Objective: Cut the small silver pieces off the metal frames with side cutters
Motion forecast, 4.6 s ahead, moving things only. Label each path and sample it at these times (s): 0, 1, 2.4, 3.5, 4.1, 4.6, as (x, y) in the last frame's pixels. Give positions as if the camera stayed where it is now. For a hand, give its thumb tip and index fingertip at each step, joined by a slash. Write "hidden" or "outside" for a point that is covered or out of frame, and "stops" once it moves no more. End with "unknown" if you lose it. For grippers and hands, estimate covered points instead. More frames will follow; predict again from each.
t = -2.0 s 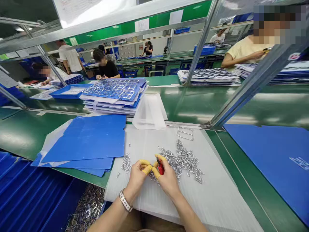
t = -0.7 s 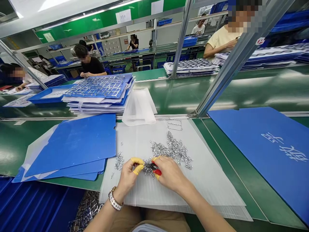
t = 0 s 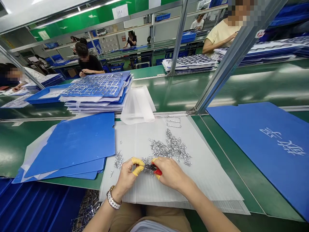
red-handled side cutters: (155, 169) (118, 165) (145, 159) (120, 165) (130, 170) (127, 170)
left hand: (143, 166)/(144, 166) (110, 175)/(110, 173) (132, 160)/(132, 160) (112, 170)/(116, 169) (119, 170)/(119, 168) (114, 168)/(116, 167)
right hand: (160, 171)/(157, 171) (119, 166)/(119, 163) (136, 160)/(138, 153) (124, 165)/(120, 161) (135, 169)/(125, 161) (133, 170)/(127, 163)

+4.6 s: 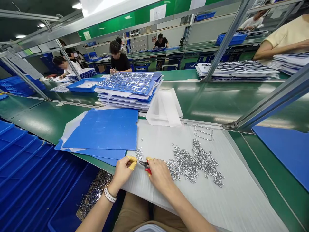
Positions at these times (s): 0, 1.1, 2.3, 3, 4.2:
red-handled side cutters: (147, 168) (162, 159) (185, 162) (172, 163) (172, 162)
small silver piece: hidden (153, 160) (175, 166) (157, 162) (162, 165)
left hand: (136, 161)/(137, 161) (153, 159)/(151, 159) (174, 170)/(175, 170) (157, 160)/(155, 160) (161, 164)/(161, 163)
right hand: (153, 169)/(147, 161) (156, 161)/(155, 150) (178, 160)/(178, 152) (170, 164)/(167, 158) (164, 161)/(163, 159)

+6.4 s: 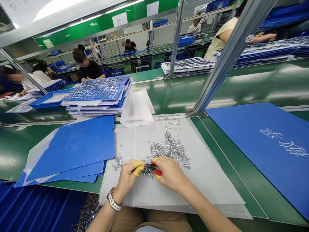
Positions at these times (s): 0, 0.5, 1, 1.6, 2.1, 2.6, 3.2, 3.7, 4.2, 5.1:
red-handled side cutters: (155, 169) (156, 171) (159, 164) (147, 173) (147, 166) (142, 165) (142, 169) (144, 170) (146, 172) (144, 161)
small silver piece: (145, 165) (145, 167) (144, 165) (138, 163) (132, 162) (130, 164) (133, 167) (133, 168) (135, 171) hidden
left hand: (143, 167)/(146, 164) (142, 169)/(146, 166) (142, 165)/(145, 167) (137, 162)/(139, 165) (131, 163)/(132, 159) (129, 164)/(131, 163) (130, 168)/(133, 166) (131, 169)/(134, 167) (132, 171)/(136, 170) (123, 166)/(127, 162)
right hand: (159, 171)/(155, 168) (162, 173)/(159, 172) (160, 166)/(157, 163) (148, 175)/(140, 169) (149, 167)/(147, 165) (146, 167)/(145, 167) (146, 170)/(145, 171) (149, 170)/(147, 172) (150, 173)/(149, 174) (141, 163)/(139, 159)

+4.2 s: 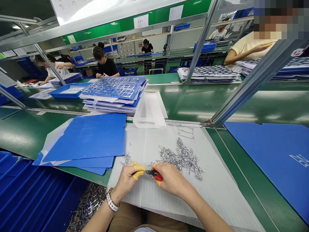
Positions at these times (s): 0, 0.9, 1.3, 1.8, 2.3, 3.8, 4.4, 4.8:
red-handled side cutters: (156, 175) (155, 163) (129, 162) (141, 164) (148, 159) (180, 169) (176, 164) (163, 176)
small silver piece: hidden hidden hidden hidden hidden hidden (162, 160) (154, 170)
left hand: (143, 172)/(146, 171) (134, 165)/(137, 161) (119, 166)/(123, 164) (123, 164)/(126, 162) (122, 159)/(125, 159) (164, 136)/(164, 138) (162, 159)/(160, 159) (155, 173)/(152, 169)
right hand: (161, 177)/(159, 178) (152, 165)/(150, 160) (132, 162)/(130, 160) (142, 167)/(138, 163) (142, 162)/(141, 157) (172, 166)/(170, 160) (167, 160)/(168, 154) (155, 172)/(156, 163)

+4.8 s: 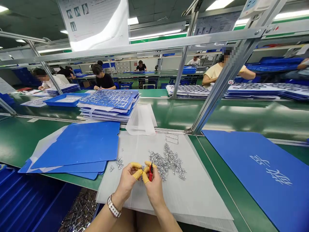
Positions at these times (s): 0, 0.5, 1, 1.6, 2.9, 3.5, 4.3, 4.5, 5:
red-handled side cutters: (151, 173) (140, 171) (159, 166) (158, 165) (124, 163) (130, 165) stops
small silver piece: (143, 168) (135, 167) (152, 160) (151, 159) hidden hidden hidden hidden hidden
left hand: (143, 170)/(141, 167) (134, 167)/(133, 166) (151, 160)/(151, 160) (150, 158)/(150, 159) (117, 167)/(120, 166) (117, 165)/(123, 162) (118, 164)/(121, 163) (121, 164)/(123, 166) (118, 161)/(118, 162)
right hand: (144, 170)/(145, 163) (134, 169)/(137, 161) (160, 168)/(158, 163) (163, 166)/(157, 163) (127, 164)/(124, 161) (133, 166)/(130, 162) (135, 166)/(131, 162) (135, 165)/(131, 161) (132, 165)/(131, 162)

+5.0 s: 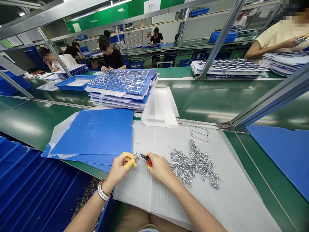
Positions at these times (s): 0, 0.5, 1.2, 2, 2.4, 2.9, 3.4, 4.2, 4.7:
red-handled side cutters: (147, 160) (144, 162) (146, 161) (157, 156) (157, 165) (156, 165) (156, 163) (170, 167) (173, 169)
small silver piece: hidden hidden hidden (150, 157) (149, 161) (149, 160) (149, 159) (159, 166) (159, 168)
left hand: (134, 160)/(133, 160) (134, 161)/(131, 158) (137, 160)/(135, 161) (139, 165)/(138, 164) (149, 161)/(148, 159) (149, 160)/(147, 157) (149, 159)/(145, 154) (158, 171)/(155, 163) (159, 170)/(156, 163)
right hand: (150, 163)/(147, 159) (151, 164)/(147, 162) (153, 164)/(149, 162) (155, 159)/(153, 157) (151, 164)/(150, 161) (149, 163)/(150, 162) (149, 162)/(150, 162) (163, 168)/(163, 165) (167, 173)/(167, 170)

